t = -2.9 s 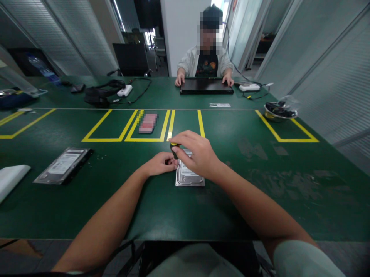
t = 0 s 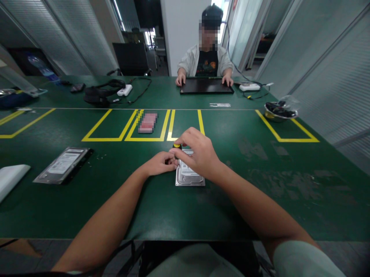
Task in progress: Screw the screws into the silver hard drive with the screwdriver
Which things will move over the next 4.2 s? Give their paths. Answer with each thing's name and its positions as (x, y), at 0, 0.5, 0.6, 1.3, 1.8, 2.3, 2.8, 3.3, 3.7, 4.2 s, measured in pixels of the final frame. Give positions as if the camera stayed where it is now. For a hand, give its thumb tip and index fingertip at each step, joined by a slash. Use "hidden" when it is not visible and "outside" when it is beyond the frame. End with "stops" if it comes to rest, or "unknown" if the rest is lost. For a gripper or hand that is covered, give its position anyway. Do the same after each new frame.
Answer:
right hand: (173, 149)/(176, 149) (174, 150)/(172, 147) (176, 149)/(170, 149) (173, 150)/(170, 148) (175, 150)/(171, 148) (178, 148)/(168, 146) stops

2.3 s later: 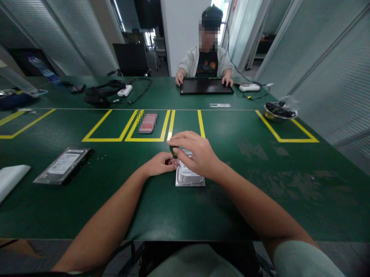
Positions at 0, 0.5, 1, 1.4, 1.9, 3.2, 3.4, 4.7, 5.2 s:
black and yellow screwdriver: (175, 152) (174, 151) (176, 149) (175, 150) (176, 149) (232, 142) (248, 149) (235, 159) (235, 158)
left hand: (178, 168)/(174, 168) (179, 167)/(175, 167) (179, 167)/(174, 167) (179, 166)/(175, 167) (178, 167)/(175, 166) (178, 168)/(177, 166) (178, 167)/(175, 165) (176, 148)/(174, 149) (177, 153)/(176, 153)
right hand: (178, 148)/(168, 146) (175, 150)/(169, 146) (174, 151)/(171, 147) (172, 152)/(170, 146) (176, 152)/(169, 145) (229, 144)/(231, 139) (244, 151)/(249, 149) (234, 165)/(235, 158) (235, 165)/(235, 158)

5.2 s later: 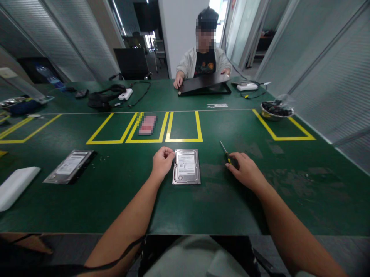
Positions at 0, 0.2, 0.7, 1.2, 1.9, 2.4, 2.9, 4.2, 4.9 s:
right hand: (228, 163)/(229, 156) (240, 160)/(242, 156) (289, 168)/(296, 163) (297, 167)/(300, 169) (305, 172)/(306, 176) (305, 170)/(305, 175) (305, 174)/(309, 178) (312, 179)/(314, 180) (233, 157)/(235, 156)

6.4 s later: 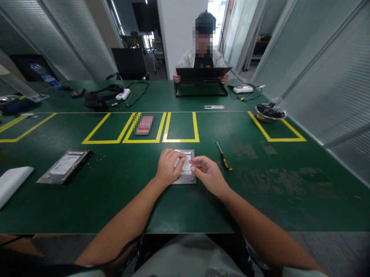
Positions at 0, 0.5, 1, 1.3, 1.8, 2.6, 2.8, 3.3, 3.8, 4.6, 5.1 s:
left hand: (184, 159)/(184, 159) (176, 154)/(177, 155) (175, 152)/(176, 151) (176, 153)/(176, 151) (177, 153)/(178, 152) (180, 156)/(181, 157) (185, 158)/(186, 160) (192, 166)/(192, 167) stops
right hand: (190, 169)/(191, 162) (188, 180)/(189, 162) (185, 182)/(186, 164) (184, 183)/(186, 165) (185, 183)/(185, 164) (189, 177)/(188, 164) (195, 169)/(192, 163) (199, 165)/(196, 163) stops

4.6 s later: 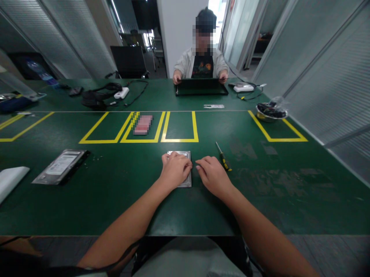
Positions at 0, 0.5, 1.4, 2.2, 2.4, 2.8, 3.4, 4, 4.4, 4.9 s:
right hand: (199, 166)/(195, 164) (198, 168)/(194, 167) (193, 167)/(195, 170) (194, 165)/(195, 170) (194, 167)/(195, 170) (194, 168)/(195, 171) (193, 168)/(191, 172) (198, 163)/(195, 166) stops

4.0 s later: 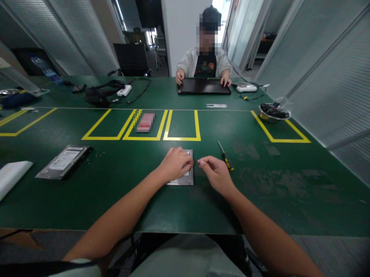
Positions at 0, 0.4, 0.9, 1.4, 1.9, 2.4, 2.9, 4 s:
left hand: (192, 165)/(191, 165) (192, 165)/(191, 166) (193, 164)/(191, 167) (191, 164)/(191, 167) (191, 161)/(191, 166) (193, 162)/(190, 166) (193, 163)/(190, 165) (187, 157)/(186, 157)
right hand: (201, 161)/(198, 164) (202, 161)/(198, 164) (202, 161)/(199, 164) (203, 161)/(199, 164) (203, 161)/(199, 163) (203, 161)/(200, 164) (204, 161)/(200, 164) (200, 170)/(199, 171)

